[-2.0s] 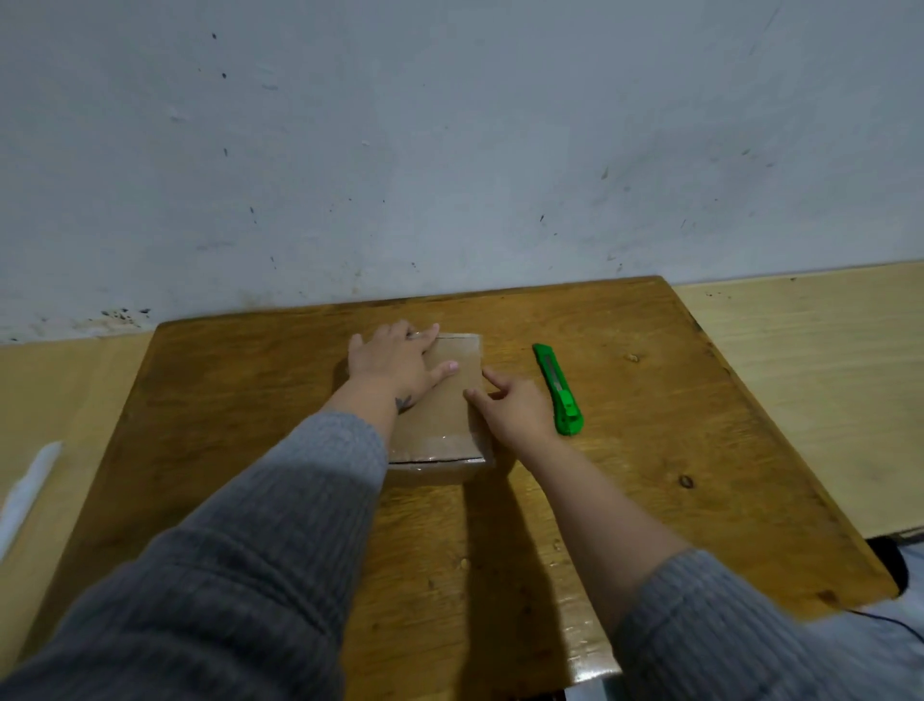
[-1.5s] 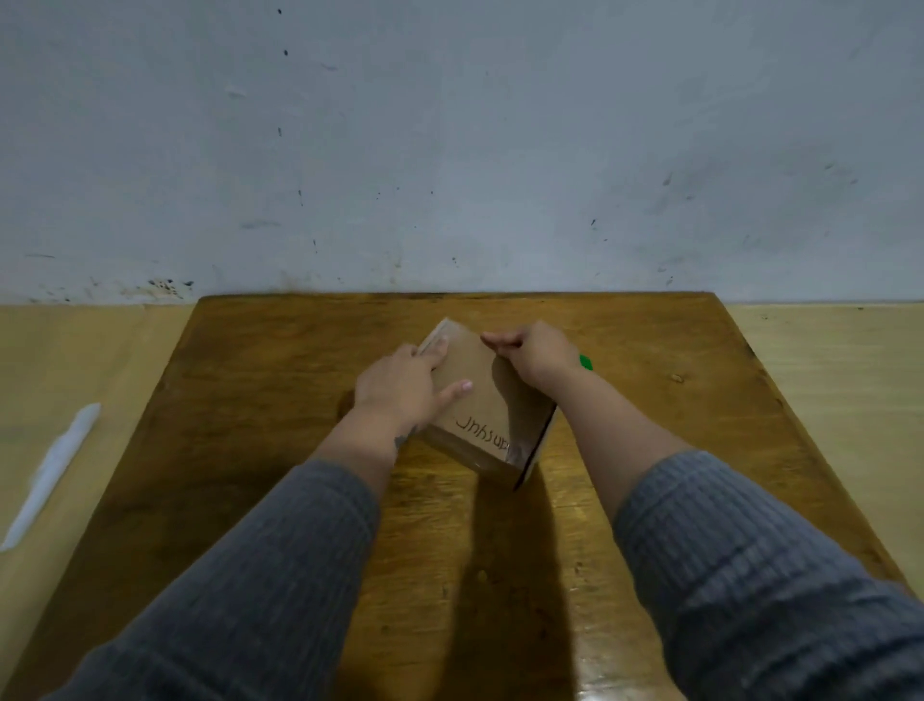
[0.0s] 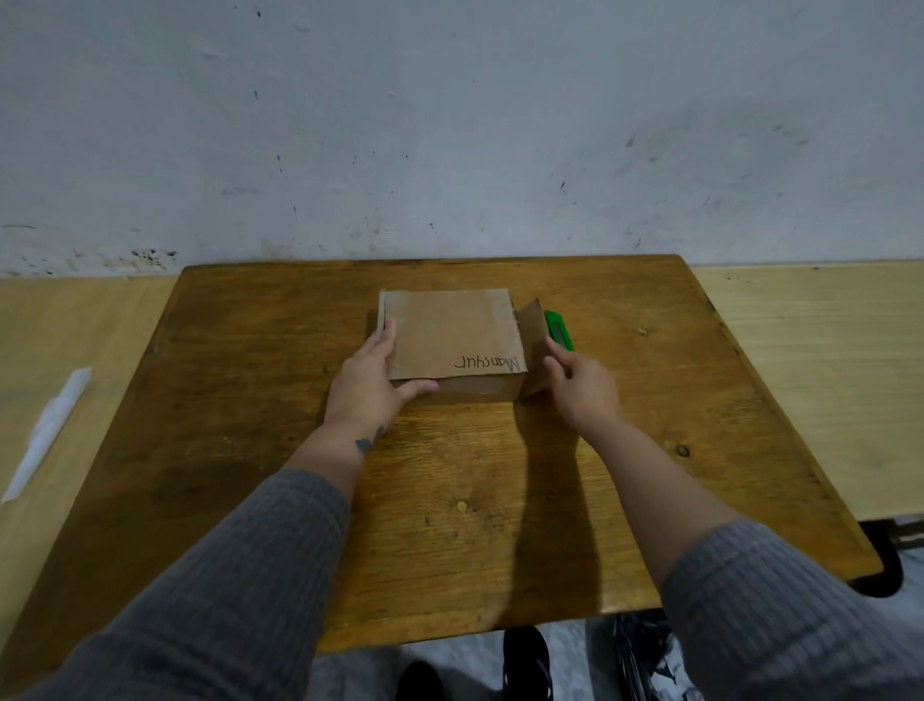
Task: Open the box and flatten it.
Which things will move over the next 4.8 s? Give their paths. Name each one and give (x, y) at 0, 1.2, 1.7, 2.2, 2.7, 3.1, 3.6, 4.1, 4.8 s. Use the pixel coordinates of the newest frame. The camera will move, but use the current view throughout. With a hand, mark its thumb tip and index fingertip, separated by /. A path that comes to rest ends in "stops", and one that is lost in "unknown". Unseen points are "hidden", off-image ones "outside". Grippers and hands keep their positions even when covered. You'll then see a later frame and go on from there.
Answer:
brown cardboard box: (453, 347) (449, 344) (452, 340) (453, 347) (455, 331) (457, 319) (452, 314) (449, 368) (449, 375)
left hand: (438, 381)/(386, 310) (422, 386)/(373, 310) (417, 377)/(376, 308) (413, 383)/(381, 320) (408, 361)/(369, 315) (410, 363)/(376, 313) (399, 372)/(371, 324) (385, 428)/(361, 373) (397, 438)/(365, 383)
right hand: (548, 356)/(547, 337) (500, 361)/(493, 333) (511, 374)/(475, 348) (511, 285)/(490, 278) (538, 252)/(517, 205) (528, 254)/(532, 189) (505, 251)/(516, 207) (524, 294)/(525, 262) (524, 271)/(502, 311)

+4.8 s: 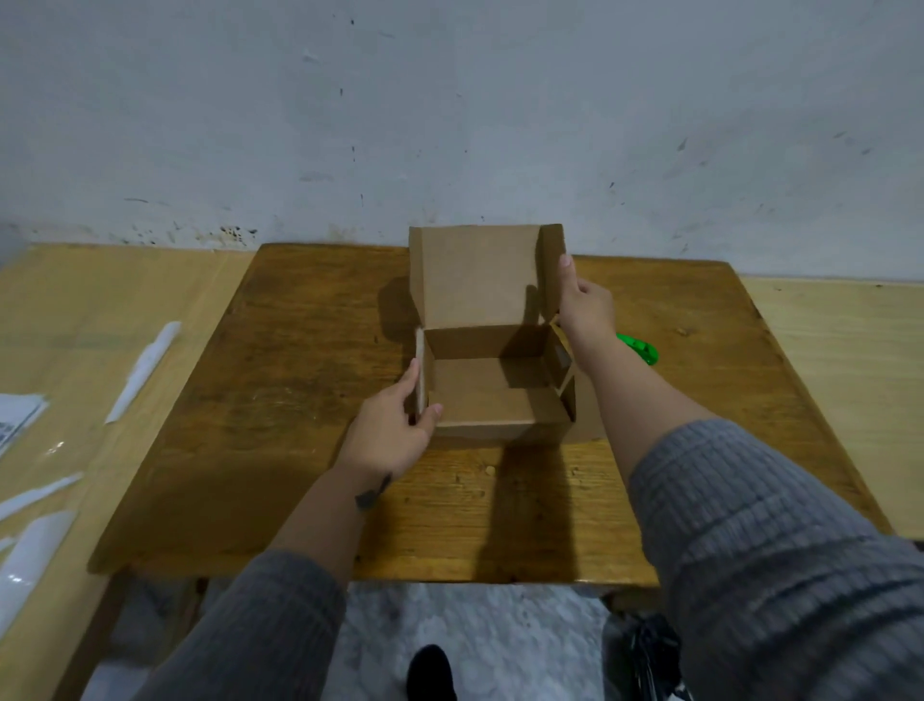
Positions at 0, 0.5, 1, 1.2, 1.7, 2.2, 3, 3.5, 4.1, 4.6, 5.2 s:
brown cardboard box: (489, 347) (491, 348) (490, 348) (489, 349) (505, 354) (503, 359) (505, 400) (504, 400) (499, 411) (499, 412) (489, 403)
left hand: (438, 399)/(412, 348) (464, 425)/(415, 354) (454, 421)/(414, 354) (454, 414)/(414, 355) (419, 361)/(425, 373) (431, 388)/(419, 355) (459, 422)/(410, 358) (466, 427)/(416, 348) (454, 428)/(415, 380) (455, 424)/(417, 382) (422, 415)/(398, 389)
right hand: (567, 254)/(543, 293) (558, 390)/(556, 373) (544, 384)/(536, 368) (547, 376)/(542, 360) (580, 381)/(558, 406) (529, 449)/(530, 421) (527, 523)/(517, 475) (518, 492)/(517, 407) (515, 480)/(539, 360) (532, 364)/(564, 284) (469, 402)/(477, 341)

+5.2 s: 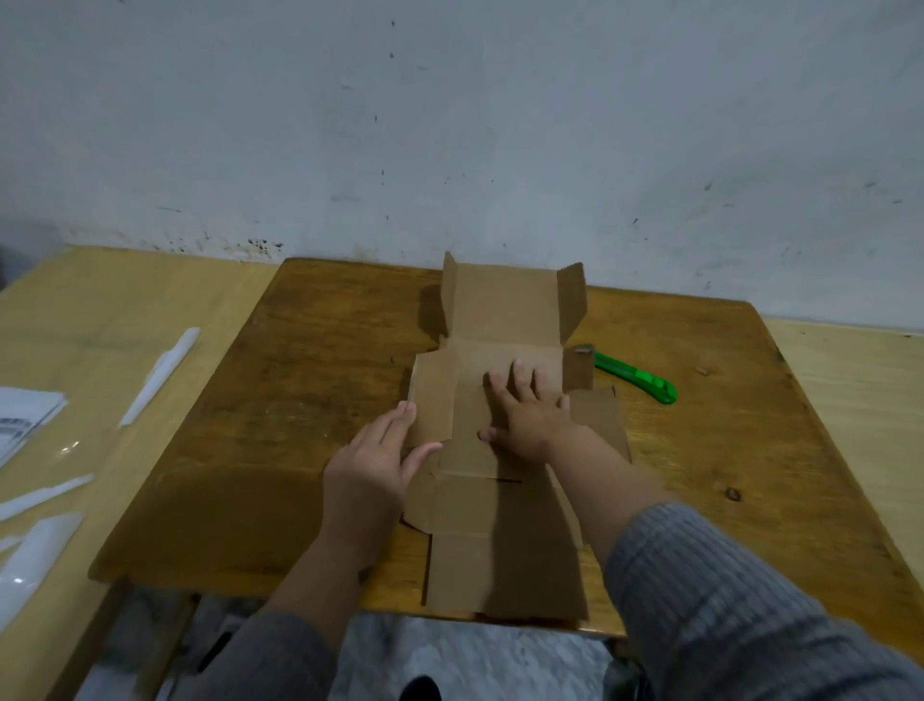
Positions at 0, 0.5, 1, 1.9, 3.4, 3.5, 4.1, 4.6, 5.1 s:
brown cardboard box: (501, 434) (490, 437) (493, 441) (484, 450) (498, 403) (500, 401) (504, 394) (507, 384) (526, 352)
left hand: (434, 442)/(410, 414) (369, 453)/(378, 412) (411, 492)/(380, 411) (367, 453)/(393, 415) (452, 450)/(414, 394) (448, 456)/(414, 389) (464, 435)/(428, 371) (479, 378)/(457, 341) (500, 359)/(490, 308)
right hand: (480, 430)/(492, 369) (479, 431)/(484, 379) (479, 434)/(485, 381) (512, 546)/(500, 465) (515, 492)/(526, 428) (517, 503)/(524, 429) (530, 499)/(530, 421) (525, 498)/(525, 417) (531, 417)/(535, 376)

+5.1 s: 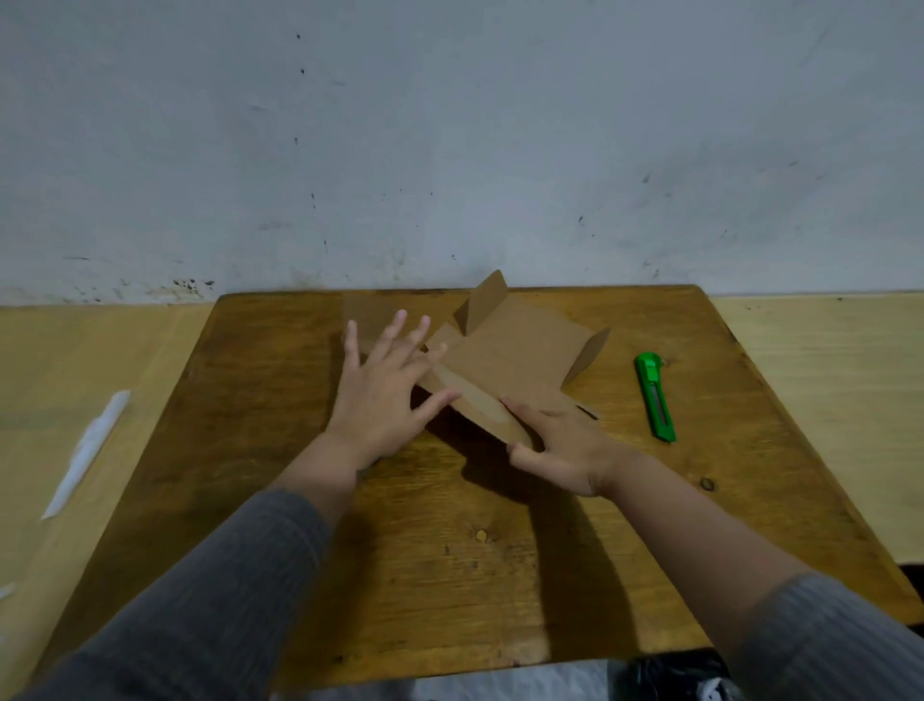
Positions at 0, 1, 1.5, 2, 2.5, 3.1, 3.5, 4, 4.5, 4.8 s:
brown cardboard box: (488, 373) (493, 369) (504, 363) (504, 359) (512, 354) (537, 365) (546, 360) (561, 376) (553, 378) (577, 356)
left hand: (462, 387)/(446, 331) (432, 346)/(416, 267) (461, 368)/(460, 267) (455, 359)/(465, 265) (518, 367)/(520, 273) (558, 385)/(522, 330) (537, 372)/(496, 313) (550, 385)/(521, 349) (544, 394)/(494, 341) (556, 367)/(497, 304)
right hand: (502, 442)/(501, 394) (553, 421)/(531, 382) (551, 425)/(532, 330) (555, 410)/(533, 316) (554, 414)/(539, 321) (567, 351)/(564, 360) (556, 347)/(574, 330) (582, 362)/(591, 337) (581, 383)/(594, 334) (620, 357)/(620, 302)

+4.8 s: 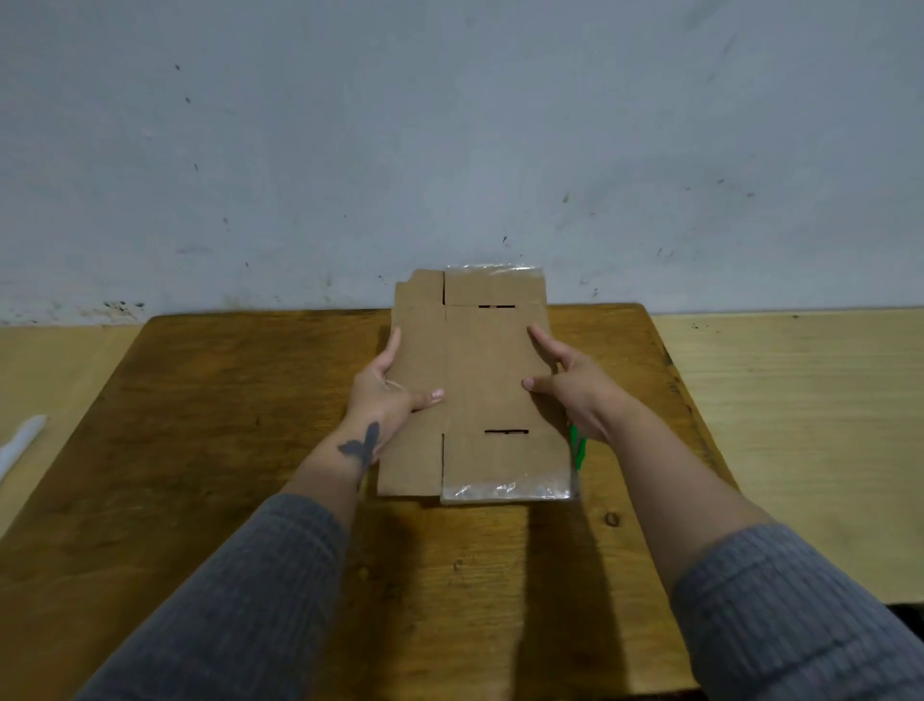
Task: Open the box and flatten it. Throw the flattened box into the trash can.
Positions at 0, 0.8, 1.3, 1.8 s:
brown cardboard box: (476, 384) outside outside outside
left hand: (447, 397)/(397, 331) outside outside outside/(708, 699)
right hand: (521, 386)/(528, 327) outside outside outside

